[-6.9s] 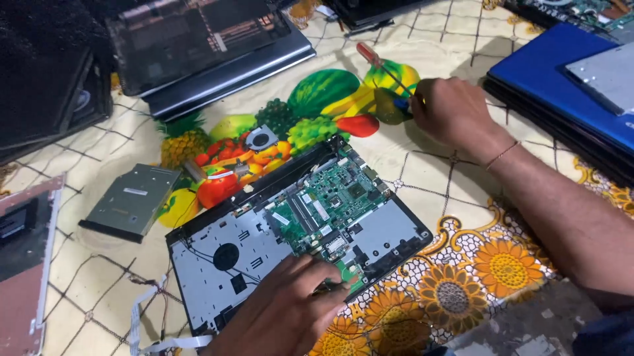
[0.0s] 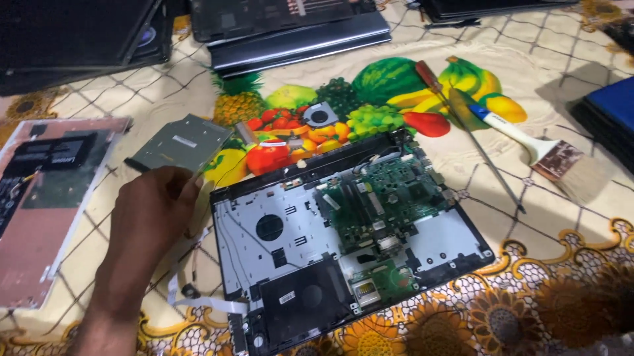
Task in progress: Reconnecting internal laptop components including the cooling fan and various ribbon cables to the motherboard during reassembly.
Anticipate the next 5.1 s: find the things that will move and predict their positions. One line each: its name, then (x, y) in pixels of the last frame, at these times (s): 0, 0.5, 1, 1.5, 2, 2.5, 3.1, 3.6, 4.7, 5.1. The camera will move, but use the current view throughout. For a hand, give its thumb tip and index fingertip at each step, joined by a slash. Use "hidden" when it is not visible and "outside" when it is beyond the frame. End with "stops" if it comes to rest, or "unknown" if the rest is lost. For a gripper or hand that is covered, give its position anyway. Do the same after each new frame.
small silver cooling fan: (319, 116) (319, 116) (319, 116) (319, 116) (319, 116) (319, 116) (319, 116) hidden (338, 107) (438, 155)
left hand: (198, 183)/(192, 181) (200, 183)/(193, 182) (192, 183)/(195, 182) (220, 188)/(200, 196) (205, 198)/(210, 190) (194, 178)/(195, 199) (200, 178)/(200, 185) (193, 178)/(192, 175) (194, 180)/(191, 172) (217, 179)/(212, 170)

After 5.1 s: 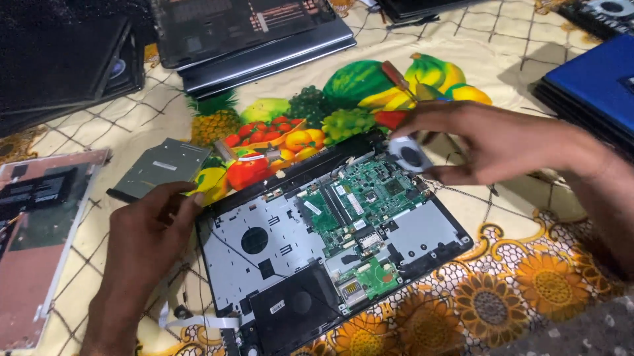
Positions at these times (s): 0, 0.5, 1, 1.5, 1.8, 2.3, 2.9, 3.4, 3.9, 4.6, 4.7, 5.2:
small silver cooling fan: (409, 155) (430, 152) (427, 150) (425, 158) (416, 171) (471, 101) (437, 130) (428, 138) (434, 132) (443, 215) (440, 230) (422, 239)
left hand: (200, 202)/(196, 194) (101, 198)/(91, 182) (213, 171)/(223, 160) (329, 214)/(332, 208) (366, 198)/(353, 145) (358, 212)/(356, 199) (359, 214)/(353, 192) (358, 210)/(344, 181) stops
right hand: (432, 183)/(389, 140) (451, 179)/(425, 128) (443, 174)/(420, 128) (440, 184)/(416, 138) (439, 192)/(412, 142) (476, 131)/(476, 82) (448, 158)/(435, 106) (441, 166)/(426, 114) (438, 166)/(467, 82) (465, 247)/(431, 185) (461, 259)/(433, 200) (440, 258)/(414, 211)

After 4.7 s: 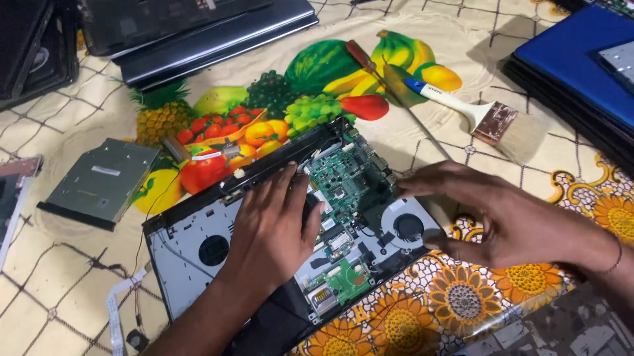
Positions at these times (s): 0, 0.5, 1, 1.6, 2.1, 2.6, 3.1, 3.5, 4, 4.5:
small silver cooling fan: (407, 224) (389, 236) (386, 237) (384, 238) (385, 242) (431, 179) (421, 205) (433, 183) (444, 172) (441, 175)
right hand: (430, 251)/(399, 191) (409, 253)/(380, 204) (409, 255)/(382, 206) (407, 263)/(384, 209) (408, 268)/(386, 213) (452, 201)/(445, 140) (445, 227)/(418, 174) (456, 208)/(437, 144) (465, 195)/(450, 134) (463, 198)/(446, 142)

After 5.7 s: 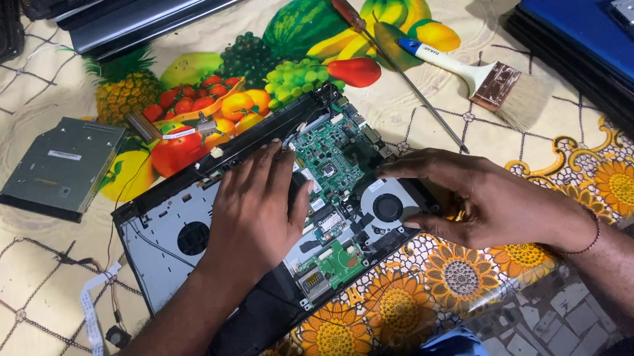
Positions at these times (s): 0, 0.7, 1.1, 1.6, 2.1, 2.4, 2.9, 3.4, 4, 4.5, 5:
left hand: (309, 184)/(292, 155) (309, 184)/(292, 154) (309, 186)/(292, 154) (309, 183)/(291, 154) (309, 184)/(291, 153) (310, 185)/(291, 154) (314, 186)/(302, 157) (336, 245)/(364, 224) (332, 240)/(364, 224) (336, 235)/(365, 223) (339, 228)/(364, 209)
right hand: (411, 226)/(380, 175) (410, 226)/(380, 171) (412, 224)/(381, 174) (408, 227)/(377, 176) (408, 228)/(376, 176) (407, 227)/(375, 177) (417, 200)/(373, 175) (422, 211)/(376, 194) (427, 198)/(389, 181) (480, 61)/(468, 25) (415, 97)/(443, 103)

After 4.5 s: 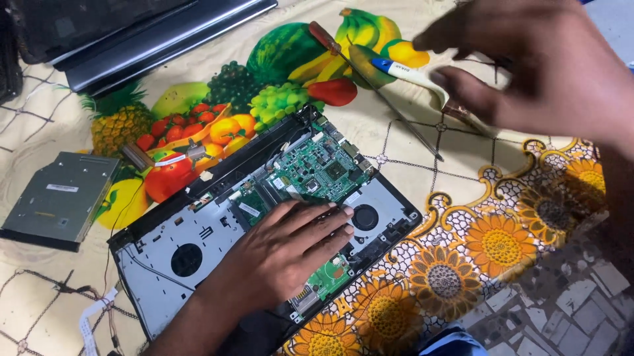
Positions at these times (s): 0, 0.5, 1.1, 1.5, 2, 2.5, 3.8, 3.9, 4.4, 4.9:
small silver cooling fan: (367, 217) (362, 216) (360, 214) (360, 217) (357, 219) (356, 218) (354, 220) (353, 219) (360, 217) (360, 214)
long red-handled screwdriver: (375, 91) (373, 92) (398, 73) (391, 110) (383, 117) (386, 113) (398, 120) (391, 117) (415, 134) (409, 142)
left hand: (321, 247)/(347, 234) (321, 240)/(344, 220) (313, 223)/(330, 212) (335, 252)/(348, 230) (345, 264)/(349, 236) (345, 264)/(347, 236) (345, 263)/(355, 228) (342, 258)/(353, 236) (348, 264)/(350, 231) (345, 256)/(351, 231)
right hand: (434, 79)/(421, 49) (390, 111)/(417, 114) (389, 85)/(393, 78) (374, 180)/(371, 167) (369, 200)/(364, 193) (372, 202)/(368, 191) (363, 232)/(342, 226) (363, 227)/(341, 231) (364, 231)/(351, 222) (370, 221)/(356, 228)

